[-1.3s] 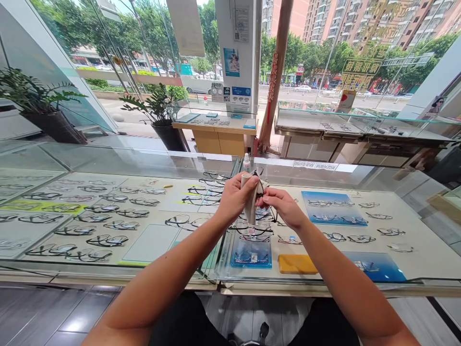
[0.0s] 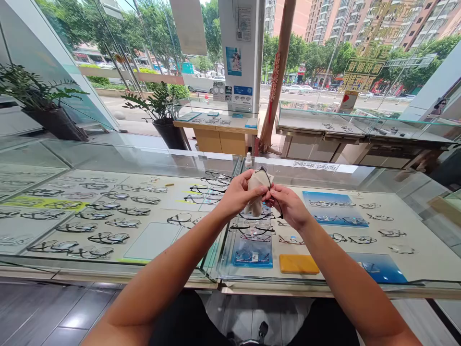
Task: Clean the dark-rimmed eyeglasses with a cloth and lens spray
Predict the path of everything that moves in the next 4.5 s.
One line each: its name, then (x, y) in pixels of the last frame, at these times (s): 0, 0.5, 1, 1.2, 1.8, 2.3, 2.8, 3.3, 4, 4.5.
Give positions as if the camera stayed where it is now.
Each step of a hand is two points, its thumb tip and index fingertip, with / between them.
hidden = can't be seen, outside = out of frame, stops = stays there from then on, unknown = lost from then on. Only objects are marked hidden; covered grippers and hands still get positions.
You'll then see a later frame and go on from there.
dark-rimmed eyeglasses: (267, 189) (263, 192) (268, 182) (276, 177) (272, 184) (265, 187) (286, 172) (267, 184) (262, 152) (286, 99)
beige cleaning cloth: (256, 190) (251, 196) (252, 191) (246, 184) (258, 188) (267, 184) (248, 194) (244, 192) (216, 165) (198, 122)
left hand: (271, 188)/(263, 182) (271, 180)/(259, 187) (247, 161)/(252, 175) (233, 155)/(242, 163) (250, 172)/(253, 170) (266, 177)/(272, 180) (248, 169)/(254, 167) (271, 201)/(265, 171) (251, 154)/(225, 131) (270, 125)/(218, 57)
right hand: (269, 190)/(266, 198) (265, 196)/(260, 203) (275, 186)/(272, 194) (282, 181)/(280, 188) (271, 186)/(269, 193) (267, 190)/(266, 196) (291, 174)/(285, 181) (278, 187)/(279, 200) (311, 149)/(306, 169) (309, 159)/(362, 81)

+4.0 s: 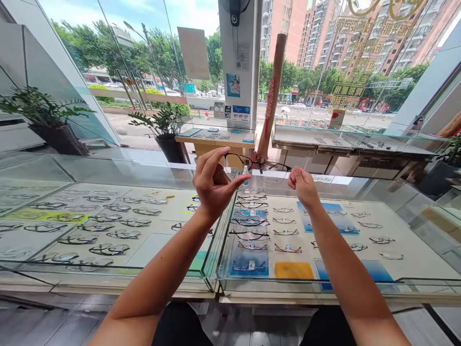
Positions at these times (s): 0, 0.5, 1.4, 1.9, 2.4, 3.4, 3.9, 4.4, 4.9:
dark-rimmed eyeglasses: (256, 165) (268, 133) (272, 134) (272, 134) (273, 133) (270, 134) stops
beige cleaning cloth: (219, 177) (212, 148) (228, 148) stops
left hand: (247, 168)/(226, 150) (258, 149)/(226, 111) (263, 150)/(244, 123) (262, 147)/(241, 125) stops
right hand: (296, 163)/(295, 179) (287, 171)/(314, 124) (288, 152)/(302, 129) (286, 150)/(303, 129) (286, 149)/(302, 129) (284, 148)/(296, 128) (285, 149)/(298, 127) (284, 150)/(296, 128) (285, 149)/(295, 131)

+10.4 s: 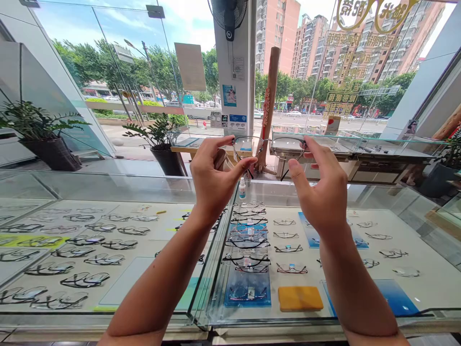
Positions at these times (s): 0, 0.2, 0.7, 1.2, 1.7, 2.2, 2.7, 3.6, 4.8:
dark-rimmed eyeglasses: (269, 144) (269, 145) (268, 146) (267, 143) (265, 143) (266, 142) (264, 145) (269, 146) (273, 162)
beige cleaning cloth: (220, 160) (219, 161) (221, 163) (218, 159) (220, 165) (219, 162) (221, 160) (225, 162) (237, 172)
left hand: (258, 158)/(237, 140) (259, 160)/(236, 141) (260, 162)/(236, 140) (256, 157)/(234, 135) (254, 160)/(225, 136) (253, 158)/(226, 132) (250, 160)/(228, 134) (257, 169)/(234, 132) (273, 183)/(259, 143)
right hand: (292, 163)/(297, 136) (293, 163)/(296, 137) (289, 163)/(295, 140) (291, 164)/(295, 134) (292, 164)/(303, 127) (297, 163)/(303, 128) (308, 154)/(295, 140) (311, 153)/(306, 148) (283, 171)/(279, 172)

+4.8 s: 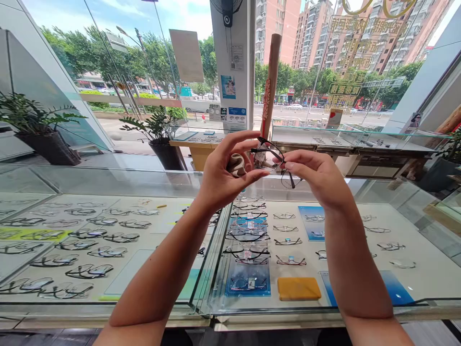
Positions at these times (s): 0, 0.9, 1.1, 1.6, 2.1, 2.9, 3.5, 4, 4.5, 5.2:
dark-rimmed eyeglasses: (272, 156) (259, 146) (250, 160) (202, 210) (208, 216) (211, 208) (212, 187) (268, 156) (260, 153) (267, 151)
beige cleaning cloth: (236, 165) (236, 181) (222, 170) hidden hidden hidden (171, 204) (241, 182) (228, 173) (240, 170)
left hand: (273, 177)/(257, 136) (271, 159)/(261, 161) (254, 160)/(246, 167) (191, 215)/(192, 216) (191, 230)/(194, 231) (197, 220)/(199, 220) (216, 186)/(209, 187) (272, 153)/(261, 161) (264, 154)/(251, 164) (274, 151)/(259, 162)
right hand: (282, 164)/(279, 165) (268, 167)/(256, 159) (278, 164)/(267, 160) (283, 180)/(294, 197) (298, 187)/(304, 199) (288, 199)/(298, 192) (286, 199)/(296, 192) (285, 199)/(295, 192) (278, 169)/(279, 177) (270, 165)/(272, 180)

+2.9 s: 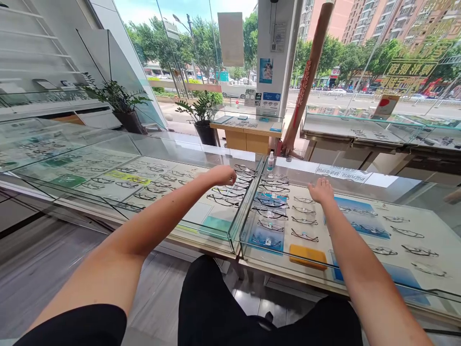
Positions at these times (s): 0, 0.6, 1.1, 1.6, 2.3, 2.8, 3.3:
dark-rimmed eyeglasses: (241, 177) (246, 157) (298, 130) (292, 125) (297, 125) (293, 124) (300, 128)
beige cleaning cloth: hidden (217, 165) (273, 150) (264, 141) (273, 141) (272, 136) (276, 138)
left hand: (230, 184)/(232, 185) (250, 156)/(244, 157) (301, 127)/(291, 135) (295, 125)/(284, 134) (304, 124)/(289, 135) (293, 128)/(285, 134) (299, 129)/(291, 136)
right hand: (309, 183)/(321, 179) (307, 182)/(319, 178) (306, 182)/(317, 178) (304, 152)/(304, 160) (298, 136)/(298, 150) (334, 119)/(340, 107) (310, 129)/(348, 92)

